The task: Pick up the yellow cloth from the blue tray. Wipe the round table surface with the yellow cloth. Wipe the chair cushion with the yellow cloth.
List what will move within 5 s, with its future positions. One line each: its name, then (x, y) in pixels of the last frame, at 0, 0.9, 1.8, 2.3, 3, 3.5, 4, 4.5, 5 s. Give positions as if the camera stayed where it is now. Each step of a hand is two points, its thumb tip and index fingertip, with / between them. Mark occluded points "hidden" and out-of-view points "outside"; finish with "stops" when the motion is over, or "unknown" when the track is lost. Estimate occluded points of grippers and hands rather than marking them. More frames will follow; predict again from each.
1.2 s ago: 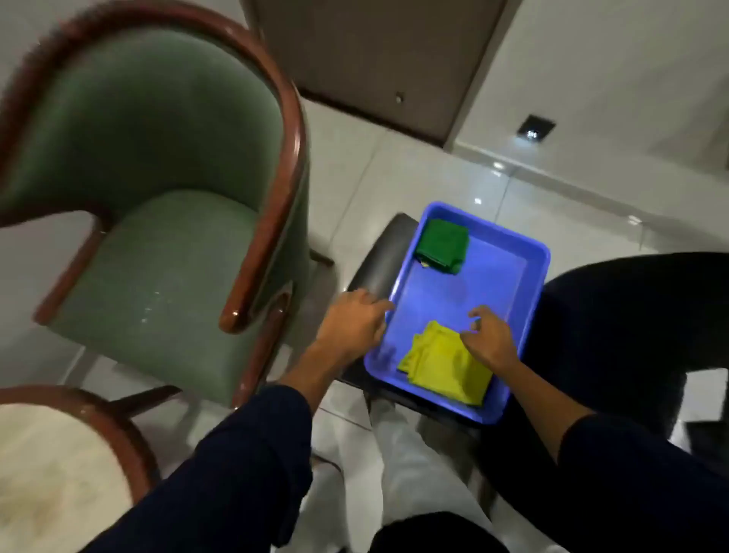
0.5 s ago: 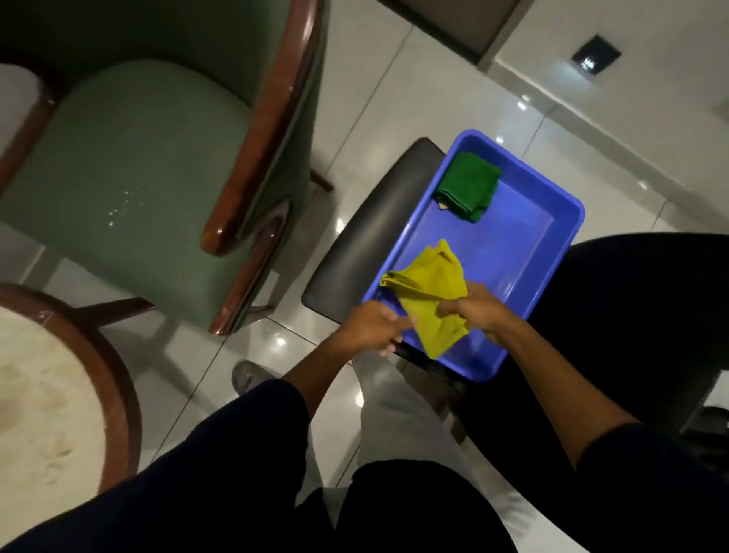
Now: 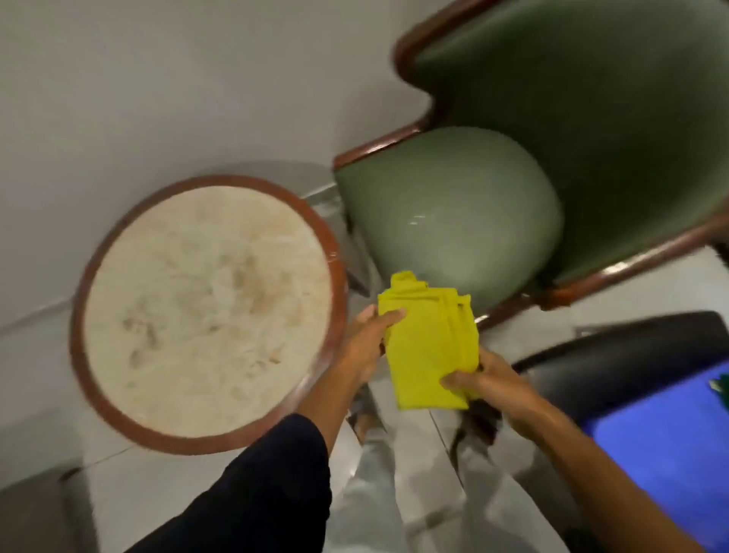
yellow cloth: (429, 341) (279, 207) (434, 206) (526, 194) (384, 212) (472, 253) (407, 265) (442, 156) (460, 232)
left hand: (406, 316)/(403, 308) (245, 273)/(228, 257) (316, 219)/(305, 203) (320, 216)/(301, 201) (319, 215)/(302, 201) (320, 215)/(304, 201) (320, 217)/(306, 204) stops
right hand: (443, 385)/(439, 352) (270, 209)/(288, 187) (443, 198)/(448, 199) (502, 189)/(529, 181) (369, 240)/(358, 219) (449, 260)/(471, 241) (389, 282)/(392, 255) (426, 164)/(436, 147) (435, 240)/(452, 222)

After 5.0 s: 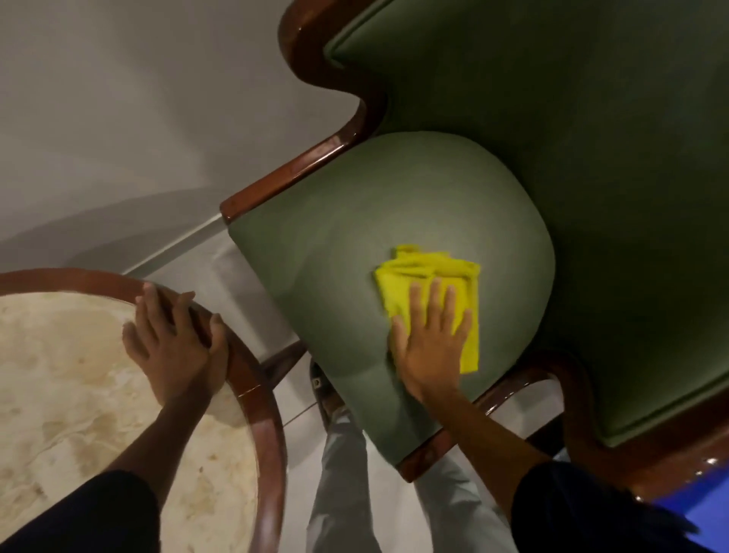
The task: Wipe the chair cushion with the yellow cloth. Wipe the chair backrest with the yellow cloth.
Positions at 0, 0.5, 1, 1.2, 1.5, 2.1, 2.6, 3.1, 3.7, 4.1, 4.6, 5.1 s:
yellow cloth: (431, 303) (401, 328) outside outside outside outside outside outside outside outside (689, 252) outside
left hand: (216, 318)/(192, 299) (383, 308)/(361, 251) (627, 273)/(608, 264) outside outside outside outside outside outside (704, 99)/(720, 37) (638, 265)/(664, 197) outside
right hand: (397, 321)/(416, 287) (405, 355)/(418, 372) outside outside outside outside outside outside outside/(705, 126) outside outside outside

